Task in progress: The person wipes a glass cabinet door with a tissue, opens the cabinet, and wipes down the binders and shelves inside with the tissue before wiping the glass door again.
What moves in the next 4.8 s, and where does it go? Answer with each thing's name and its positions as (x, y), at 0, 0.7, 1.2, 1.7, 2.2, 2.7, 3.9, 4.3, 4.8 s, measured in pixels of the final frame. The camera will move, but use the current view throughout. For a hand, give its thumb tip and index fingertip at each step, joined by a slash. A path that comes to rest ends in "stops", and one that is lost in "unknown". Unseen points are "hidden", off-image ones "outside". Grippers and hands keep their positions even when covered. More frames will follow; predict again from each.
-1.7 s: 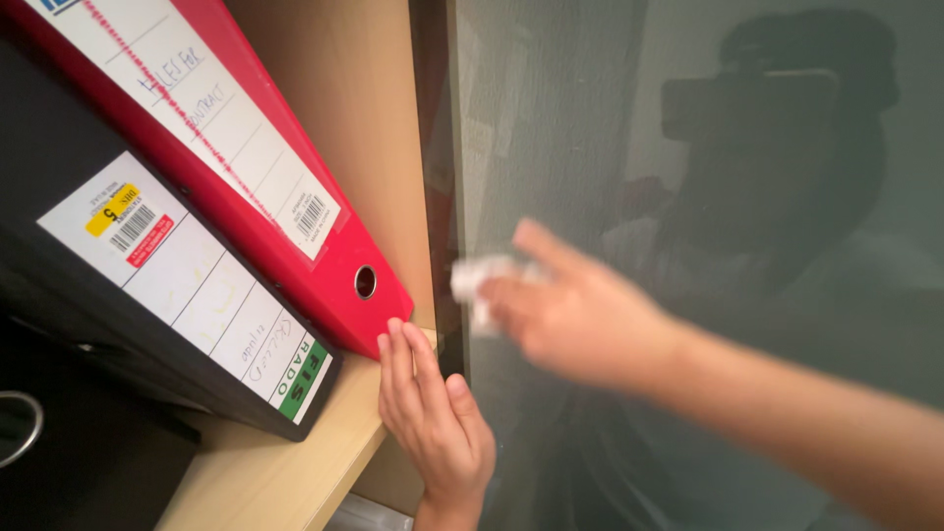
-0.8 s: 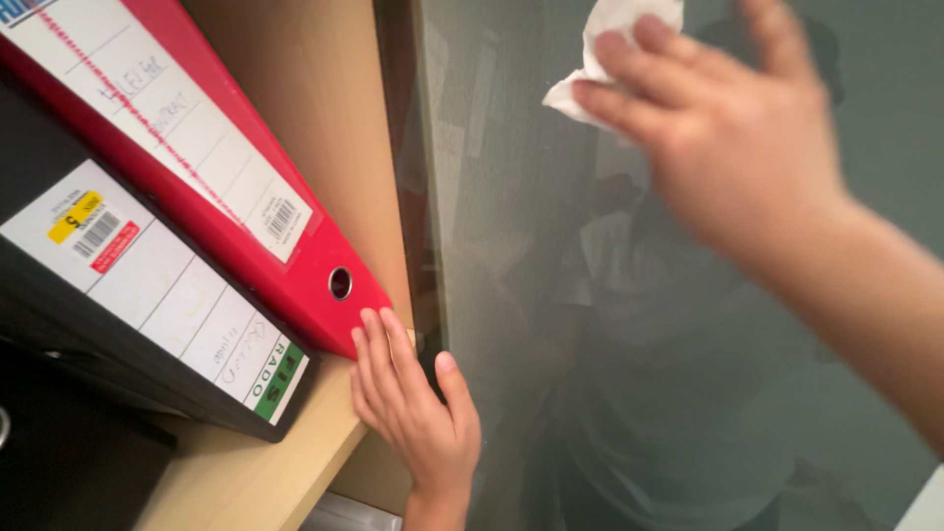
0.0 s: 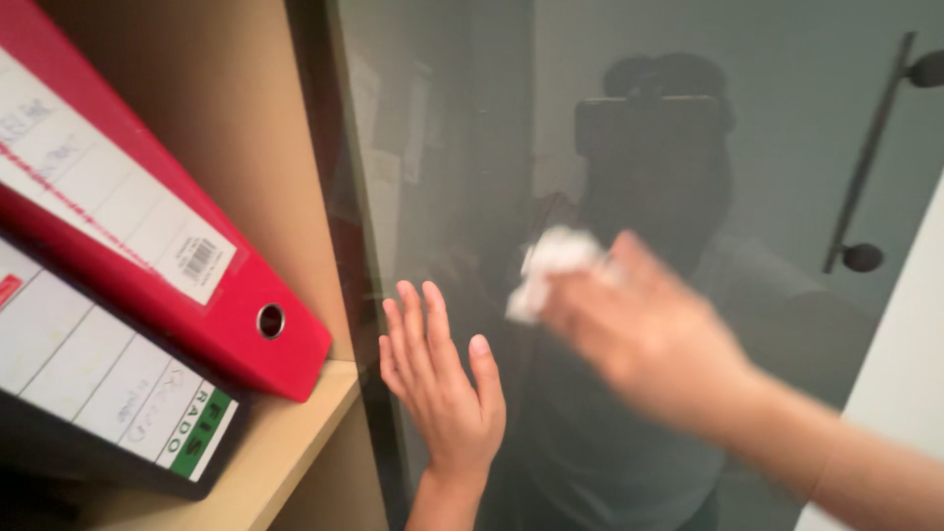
white tissue: (553, 270) (605, 332) (709, 245) (807, 282) (843, 379) (840, 309) (763, 479) outside (808, 396)
left hand: (475, 338)/(427, 287) (521, 350)/(477, 296) (557, 358)/(516, 302) (611, 377)/(575, 318) (703, 427)/(682, 361) (726, 458)/(709, 393) outside/(713, 508) outside/(684, 495) outside/(666, 503)
right hand: (594, 335)/(547, 302) (646, 389)/(599, 351) (742, 305)/(699, 274) (814, 328)/(790, 307) (834, 410)/(836, 381) (858, 308)/(846, 285) (775, 487)/(770, 468) outside/(743, 527) (809, 396)/(793, 379)

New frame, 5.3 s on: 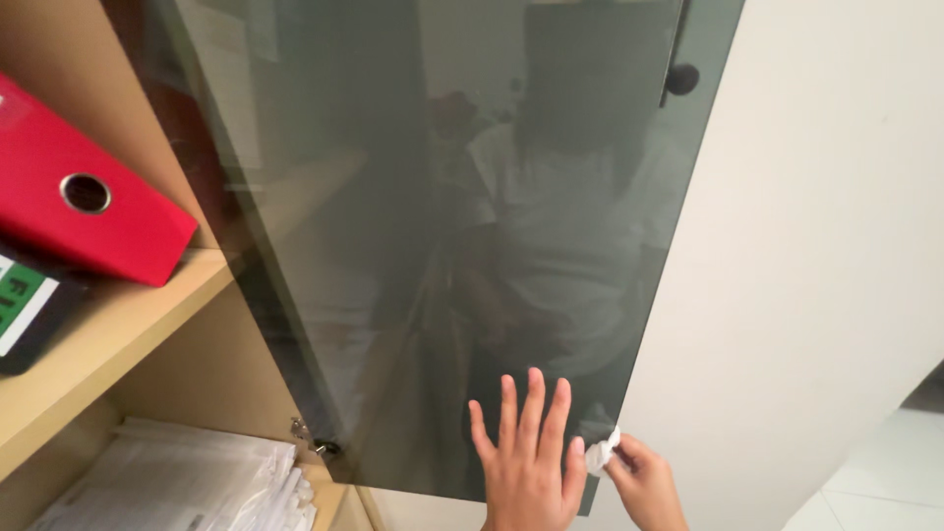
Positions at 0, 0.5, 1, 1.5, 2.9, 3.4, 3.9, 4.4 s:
white tissue: (602, 451) (647, 279) (622, 378) (645, 282) (456, 261) (158, 301) outside outside
left hand: (576, 443)/(558, 386) (583, 436)/(565, 378) (574, 417)/(554, 359) (569, 397)/(548, 340) (260, 422)/(170, 390) (46, 515)/outside outside outside
right hand: (604, 452)/(601, 439) (647, 276)/(639, 266) (629, 385)/(625, 371) (647, 282)/(642, 271) (469, 272)/(453, 259) (188, 320)/(143, 310) (20, 437)/outside (10, 455)/outside

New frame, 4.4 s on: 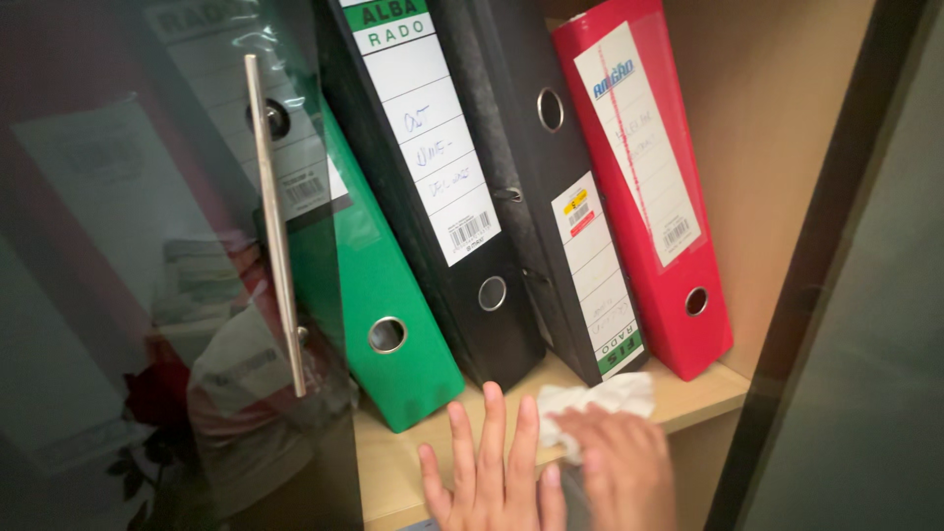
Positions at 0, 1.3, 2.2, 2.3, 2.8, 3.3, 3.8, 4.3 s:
white tissue: (593, 406) (691, 386) (642, 400) (600, 416) (567, 430) (590, 164) (595, 199) (631, 273)
left hand: (549, 465)/(523, 405) (551, 453)/(531, 389) (555, 459)/(529, 402) (555, 459)/(529, 403) (547, 456)/(518, 401) (547, 431)/(527, 402) (633, 271)/(608, 201) (626, 307)/(630, 243)
right hand: (591, 444)/(568, 413) (670, 416)/(650, 390) (622, 440)/(612, 405) (597, 457)/(584, 426) (574, 434)/(558, 417) (593, 211)/(564, 153) (652, 262)/(671, 181) (716, 212)/(732, 164)

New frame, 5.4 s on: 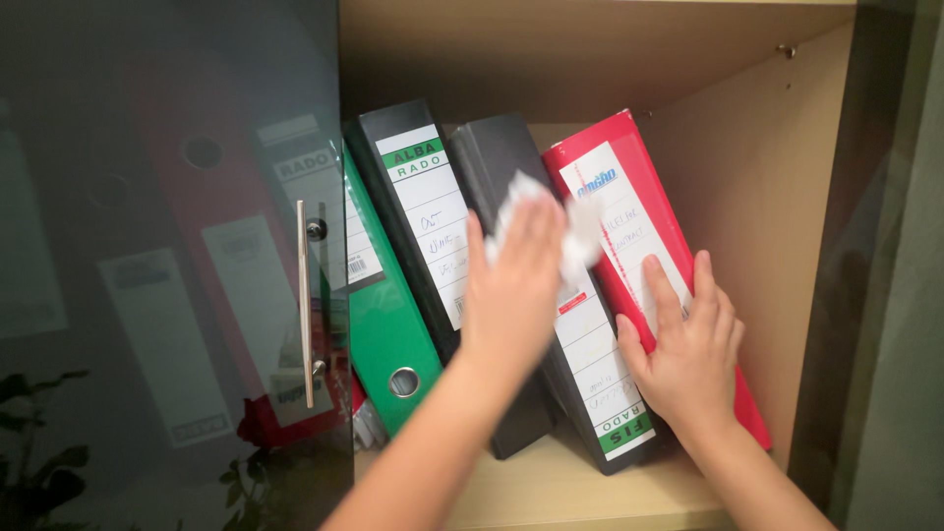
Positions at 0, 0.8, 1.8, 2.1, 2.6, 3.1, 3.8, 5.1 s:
white tissue: (549, 229) (547, 235) (536, 239) (576, 324) (578, 280) (619, 375) (643, 265) (660, 222)
left hand: (546, 274)/(555, 214) (550, 288)/(537, 224) (530, 270)/(499, 209) (584, 350)/(541, 289) (583, 321)/(568, 255) (609, 403)/(604, 328) (620, 294)/(615, 228) (645, 276)/(651, 209)
right hand: (623, 323)/(654, 261) (622, 324)/(651, 262) (621, 324)/(648, 263) (623, 324)/(652, 261) (625, 322)/(653, 263) (625, 323)/(655, 265) (703, 312)/(702, 269) (719, 315)/(714, 276)

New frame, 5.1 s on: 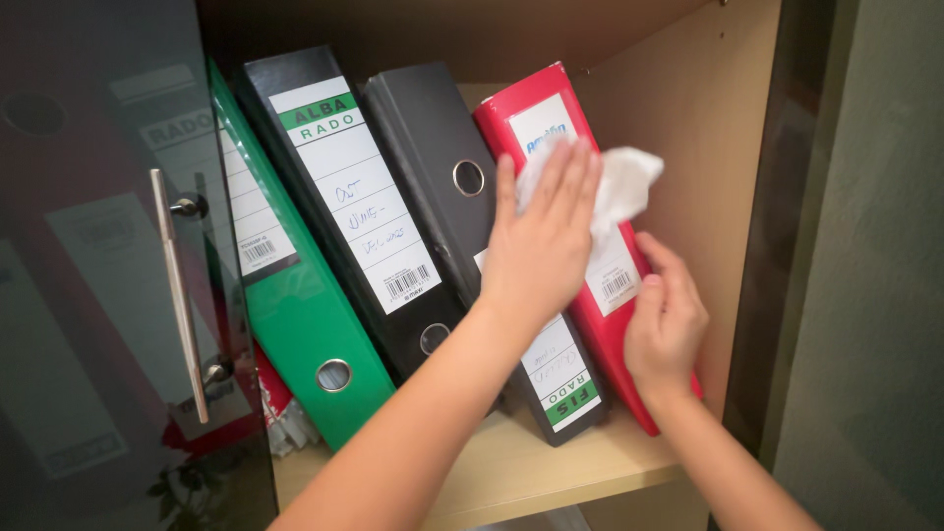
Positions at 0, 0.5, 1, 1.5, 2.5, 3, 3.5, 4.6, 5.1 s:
white tissue: (602, 181) (602, 179) (601, 181) (616, 310) (484, 303) (463, 340) (363, 131) (428, 261) (479, 390)
left hand: (588, 240)/(592, 167) (578, 231)/(584, 157) (584, 232)/(583, 156) (611, 364)/(616, 320) (464, 339)/(446, 279) (449, 365)/(433, 300) (365, 179)/(333, 108) (423, 295)/(418, 242) (457, 419)/(471, 366)
right hand: (662, 277)/(657, 236) (647, 284)/(639, 246) (657, 282)/(639, 246) (661, 285)/(638, 248) (647, 282)/(636, 243) (645, 283)/(635, 245) (642, 283)/(638, 243) (605, 299)/(611, 247) (512, 350)/(494, 309)

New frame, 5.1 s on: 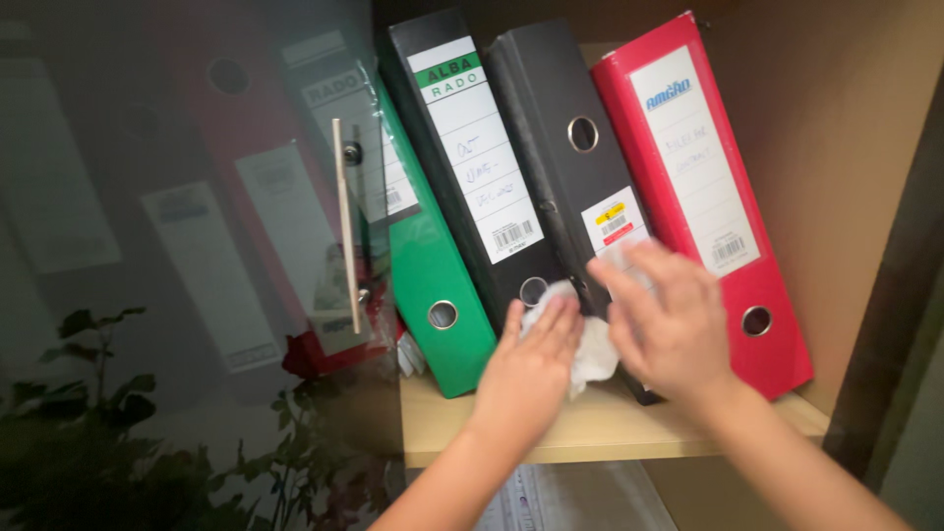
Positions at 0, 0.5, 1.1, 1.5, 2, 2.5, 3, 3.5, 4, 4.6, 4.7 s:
white tissue: (578, 339) (564, 348) (615, 202) (650, 336) (627, 422) (695, 411) (658, 423) (618, 436) (730, 420) (681, 368) (711, 238)
left hand: (556, 364)/(571, 316) (550, 338)/(565, 331) (607, 383)/(594, 332) (672, 444)/(667, 380) unknown
right hand: (622, 300)/(609, 258) (555, 343)/(546, 312) (628, 233)/(606, 189) (653, 383)/(641, 339) (625, 421)/(624, 405) (693, 420)/(691, 398) (661, 441)/(666, 418) (618, 455)/(610, 421) (709, 415)/(709, 401) (691, 342)/(665, 339) (747, 197)/(706, 201)

